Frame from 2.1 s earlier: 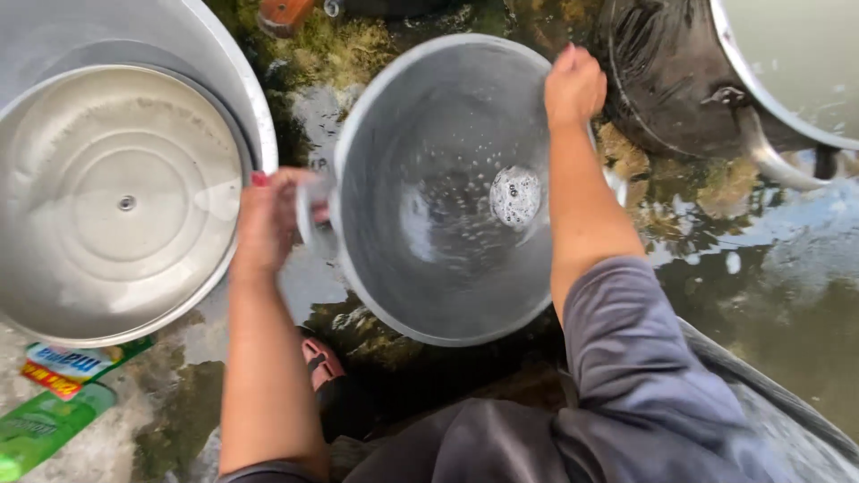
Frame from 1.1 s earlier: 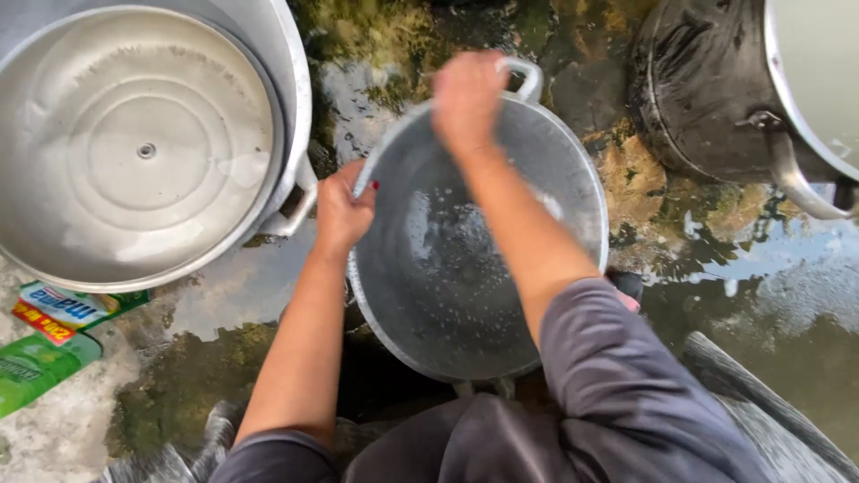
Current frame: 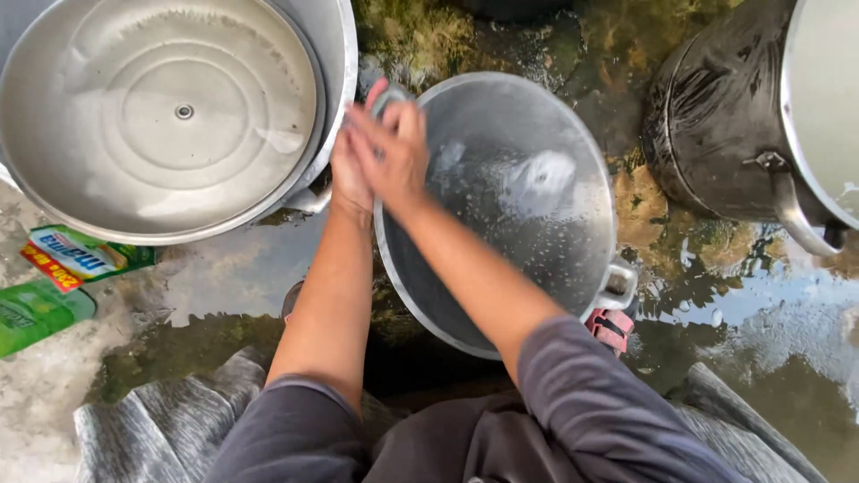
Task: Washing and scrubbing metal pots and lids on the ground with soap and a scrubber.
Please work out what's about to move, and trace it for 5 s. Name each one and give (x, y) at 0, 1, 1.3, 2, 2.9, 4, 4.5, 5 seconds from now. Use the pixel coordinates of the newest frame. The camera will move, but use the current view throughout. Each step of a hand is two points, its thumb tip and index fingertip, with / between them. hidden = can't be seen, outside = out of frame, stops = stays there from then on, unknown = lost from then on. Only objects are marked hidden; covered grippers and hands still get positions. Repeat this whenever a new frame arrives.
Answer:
two-handled aluminum wok: (497, 215) (510, 234) (509, 231) (522, 228) (521, 226) (517, 207) (516, 215) (507, 212)
left hand: (348, 112)/(383, 83) (354, 116)/(428, 110) (377, 112)/(427, 106) (400, 105)/(440, 97) (423, 129)/(425, 117) (420, 114)/(421, 109) (418, 123)/(417, 118) (406, 126)/(405, 118)
right hand: (354, 125)/(352, 104) (401, 111)/(413, 125) (417, 148)/(424, 152) (434, 149)/(437, 156) (469, 98)/(472, 108) (521, 56)/(518, 54) (572, 83)/(568, 82) (627, 201)/(618, 212)

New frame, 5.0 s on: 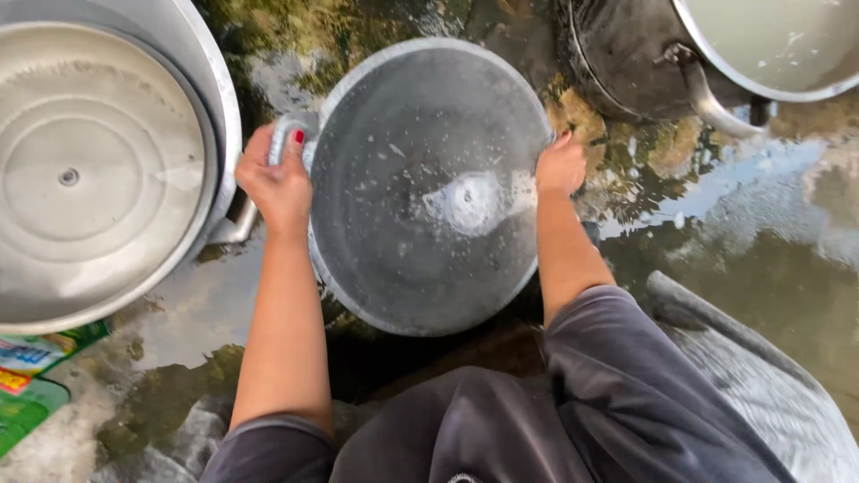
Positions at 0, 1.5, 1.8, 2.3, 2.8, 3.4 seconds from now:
two-handled aluminum wok: (432, 188) (424, 140) (437, 137) (435, 133) (417, 148) (404, 150)
left hand: (295, 135)/(291, 127) (275, 149)/(243, 99) (283, 138)/(269, 102) (281, 139)/(269, 100) (281, 152)/(257, 109) (257, 142)/(236, 111)
right hand: (566, 132)/(563, 146) (352, 64)/(346, 33) (331, 52)/outside (364, 106)/(353, 67) (326, 170)/(319, 133) (389, 246)/(375, 222)

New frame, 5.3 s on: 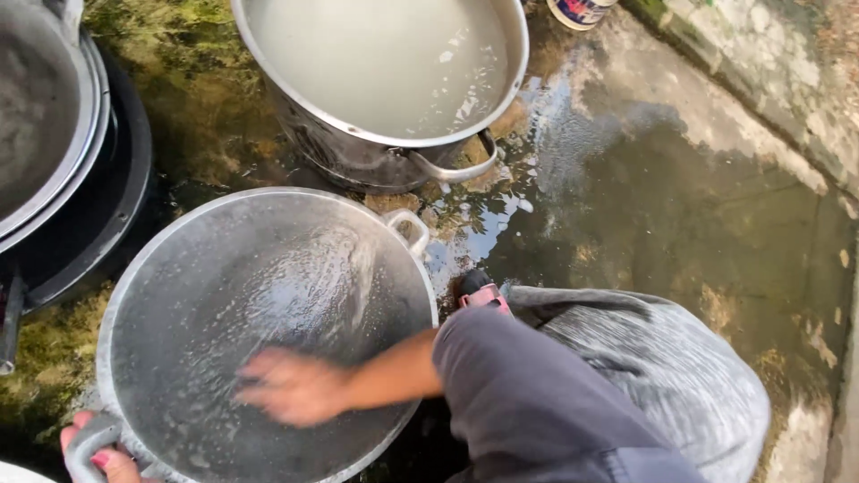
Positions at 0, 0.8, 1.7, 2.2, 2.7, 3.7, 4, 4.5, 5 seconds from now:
two-handled aluminum wok: (268, 335) (295, 311) (270, 330) (260, 330) (287, 334) (224, 375) (205, 395) (200, 378) (220, 370)
left hand: (104, 453)/(77, 435) (158, 414)/(131, 405) (138, 436)/(123, 421) (139, 430)/(110, 422) (183, 408)/(149, 399) outside outside outside outside
right hand: (276, 402)/(240, 386) (298, 305)/(272, 281) (195, 287)/(169, 275) (250, 321)/(219, 313) (254, 240)/(233, 225) (272, 224)/(249, 198) (105, 283)/(77, 225) outside/(0, 276) outside

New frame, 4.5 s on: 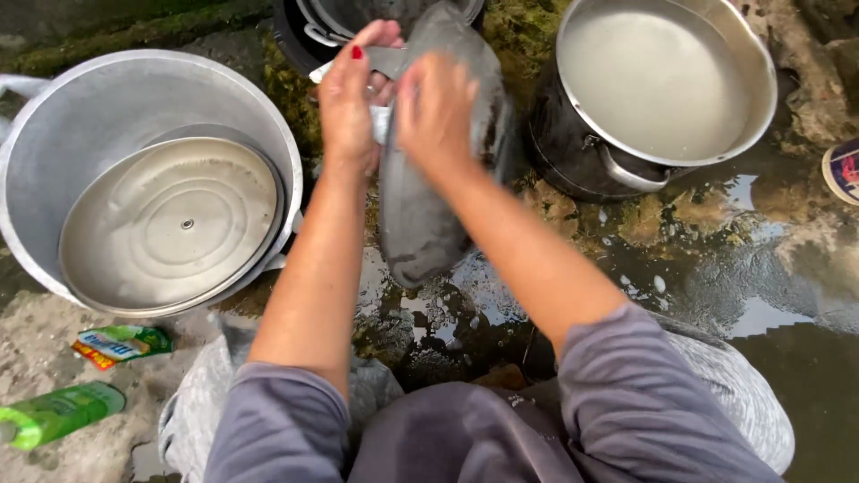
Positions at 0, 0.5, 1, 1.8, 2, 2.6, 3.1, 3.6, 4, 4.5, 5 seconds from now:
two-handled aluminum wok: (443, 148) (447, 157) (442, 134) (432, 137) (429, 134) (453, 143) (443, 152) (432, 164) (434, 176) (435, 185) (427, 181)
left hand: (363, 45)/(382, 18) (381, 52)/(398, 16) (342, 50)/(366, 16) (334, 52)/(352, 12) (325, 47)/(347, 11) (346, 65)/(373, 38) (378, 66)/(371, 93) (347, 100)/(340, 123) (328, 131)/(321, 160) (367, 112)/(355, 142) (339, 109)/(342, 135)
right hand: (416, 64)/(421, 58) (433, 22)/(439, 22) (366, 39)/(373, 38) (346, 53)/(356, 53) (337, 59)/(343, 63) (359, 57)/(365, 61) (411, 88)/(404, 64) (478, 42)/(468, 50) (499, 62)/(497, 76) (444, 95)/(435, 100) (504, 89)/(503, 105)

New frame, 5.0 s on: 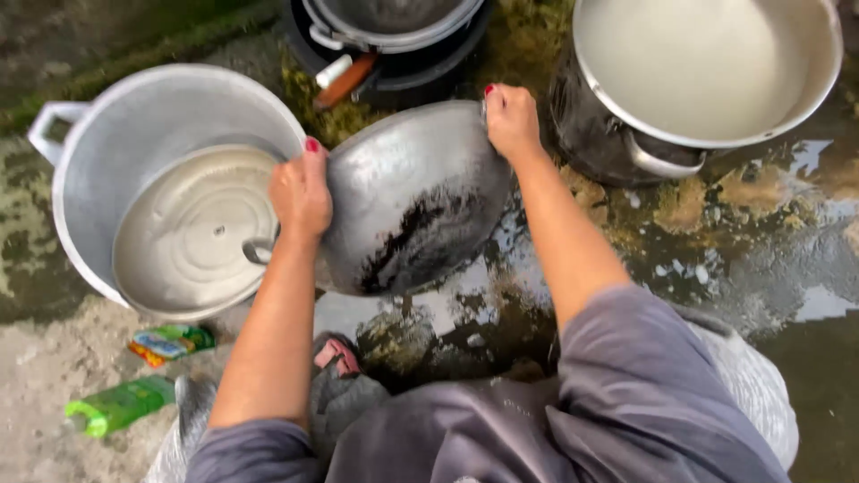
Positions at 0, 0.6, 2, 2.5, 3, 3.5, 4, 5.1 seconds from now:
two-handled aluminum wok: (413, 199) (413, 208) (389, 163) (379, 168) (382, 166) (380, 177) (394, 186) (410, 196)
steel wool scrubber: (485, 113) hidden (374, 23) hidden hidden hidden hidden hidden
left hand: (308, 144)/(322, 164) (346, 143)/(344, 163) (308, 118)/(321, 122) (321, 116)/(320, 137) (302, 119)/(306, 127) (275, 150)/(283, 168) (164, 203)/(268, 219) (326, 166)/(327, 193)
right hand: (486, 91)/(489, 106) (421, 104)/(425, 91) (344, 7)/(353, 8) outside/(366, 11) unknown

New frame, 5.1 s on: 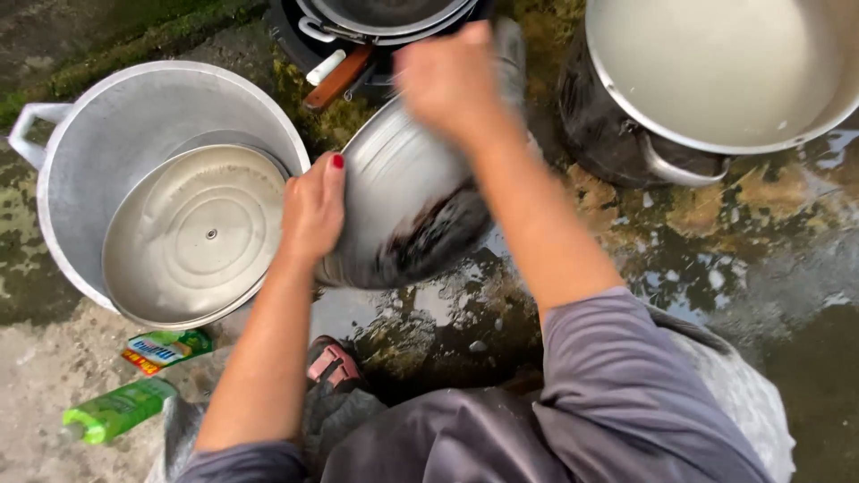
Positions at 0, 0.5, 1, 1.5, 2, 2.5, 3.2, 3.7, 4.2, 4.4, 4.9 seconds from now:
two-handled aluminum wok: (416, 188) (388, 175) (365, 167) (380, 160) (374, 176) (363, 176) (369, 159) (391, 170) (406, 175) (411, 177) (409, 213)
steel wool scrubber: hidden hidden hidden hidden hidden (440, 152) (438, 89) (497, 110) (547, 128) (565, 135) (529, 181)
left hand: (324, 155)/(326, 183) (294, 155)/(303, 170) (268, 151)/(275, 174) (275, 139)/(284, 159) (275, 129)/(281, 146) (261, 125)/(269, 146) (268, 139)/(272, 165) (302, 114)/(317, 123) (233, 186)/(223, 153) (271, 192)/(221, 174) (292, 179)/(297, 196)
right hand: (407, 60)/(417, 74) (418, 55)/(431, 52) (374, 124)/(366, 104) (320, 133)/(312, 105) (371, 200)/(357, 189) (443, 152)/(431, 134) (439, 78)/(438, 54) (343, 161)/(323, 115) unknown

